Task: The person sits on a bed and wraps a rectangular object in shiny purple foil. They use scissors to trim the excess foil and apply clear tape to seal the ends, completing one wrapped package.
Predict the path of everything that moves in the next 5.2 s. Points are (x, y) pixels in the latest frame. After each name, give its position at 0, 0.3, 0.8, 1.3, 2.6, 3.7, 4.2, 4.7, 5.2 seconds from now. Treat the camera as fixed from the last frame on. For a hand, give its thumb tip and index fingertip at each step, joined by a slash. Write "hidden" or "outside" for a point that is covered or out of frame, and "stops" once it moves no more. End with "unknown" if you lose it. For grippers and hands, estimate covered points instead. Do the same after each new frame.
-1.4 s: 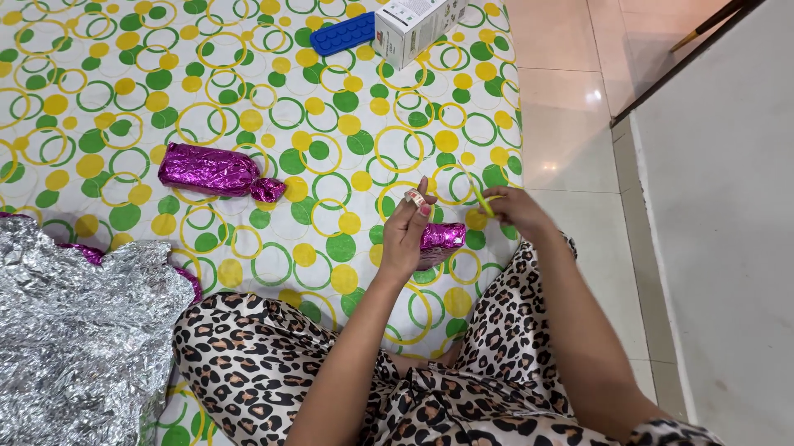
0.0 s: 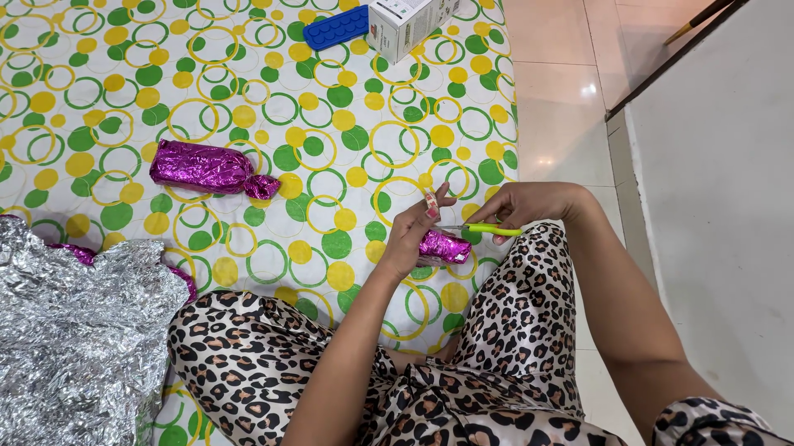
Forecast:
slim purple foil-wrapped package: (443, 248) (441, 310) (440, 306) (440, 306) (384, 201) (397, 198) (395, 198) (362, 196) (358, 207)
green-handled scissors: (476, 229) (472, 233) (459, 213) hidden (440, 218) stops
small roll of clear tape: (431, 202) (430, 208) (405, 205) (414, 212) (412, 168) (415, 161) (433, 161) (439, 165) (420, 187)
left hand: (434, 208)/(450, 199) (436, 219)/(444, 205) (400, 202)/(408, 183) (406, 212)/(417, 193) (377, 213)/(361, 167) (410, 186)/(389, 160) (411, 196)/(391, 177) (389, 225)/(398, 201) (412, 233)/(389, 192)
right hand: (496, 245)/(464, 226) (494, 247)/(469, 238) (467, 231)/(474, 227) (421, 231)/(420, 208) (416, 186)/(414, 173) (416, 176)/(418, 159) (432, 175)/(434, 160) (442, 183)/(443, 169) (426, 202)/(425, 187)

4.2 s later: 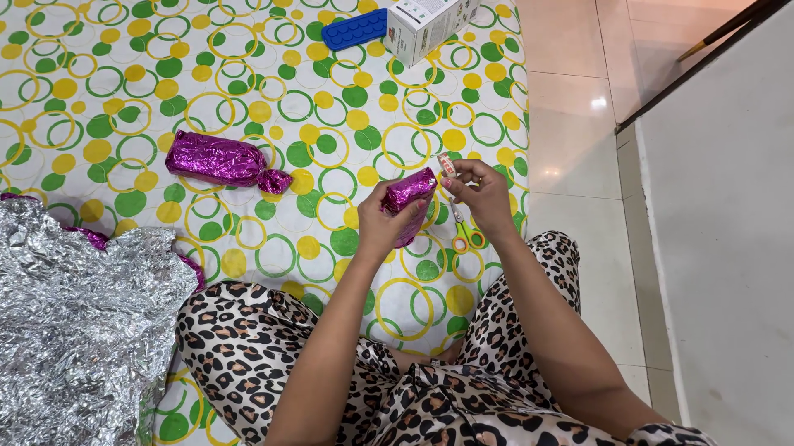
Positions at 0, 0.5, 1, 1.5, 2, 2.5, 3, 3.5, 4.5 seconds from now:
slim purple foil-wrapped package: (408, 202) (373, 198) (368, 208) stops
small roll of clear tape: (447, 167) (452, 172) (432, 192) (410, 222) (410, 228) (409, 230) (411, 231) (413, 233) (406, 231)
left hand: (423, 200)/(405, 181) (399, 228)/(409, 205) (422, 238)/(401, 195) (406, 230)/(407, 217) (401, 233)/(407, 228) (400, 232)/(405, 225) (400, 234)/(407, 232) (403, 239)/(409, 234) (398, 234)/(405, 232)
right hand: (445, 181)/(448, 166) (454, 189)/(456, 176) (438, 207)/(437, 192) (421, 223)/(414, 212) (423, 223)/(412, 219) (415, 236)/(408, 219) (419, 232)/(412, 223) (418, 230)/(410, 225) (414, 231)/(407, 219)

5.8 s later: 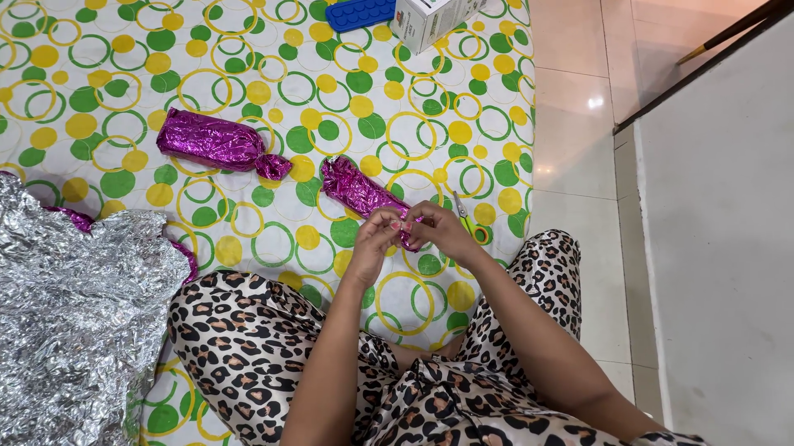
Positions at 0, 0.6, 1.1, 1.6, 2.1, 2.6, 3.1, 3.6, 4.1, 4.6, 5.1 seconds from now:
left hand: (395, 223)/(397, 220) (396, 225)/(398, 224) (391, 220)/(395, 221) (401, 232)/(411, 235) stops

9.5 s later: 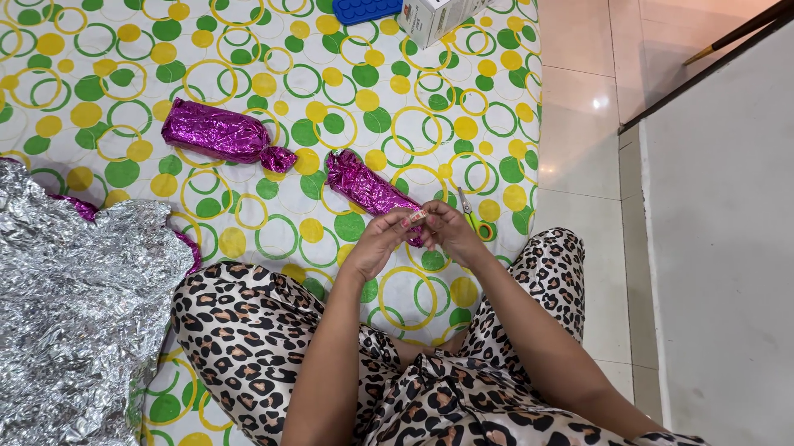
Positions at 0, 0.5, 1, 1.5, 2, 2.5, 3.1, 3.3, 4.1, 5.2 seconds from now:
right hand: (428, 215)/(420, 214) (415, 222)/(407, 216) (413, 229)/(406, 220) (416, 223)/(407, 219) (411, 231)/(404, 221) (414, 220)/(406, 216) (417, 223)/(410, 211) stops

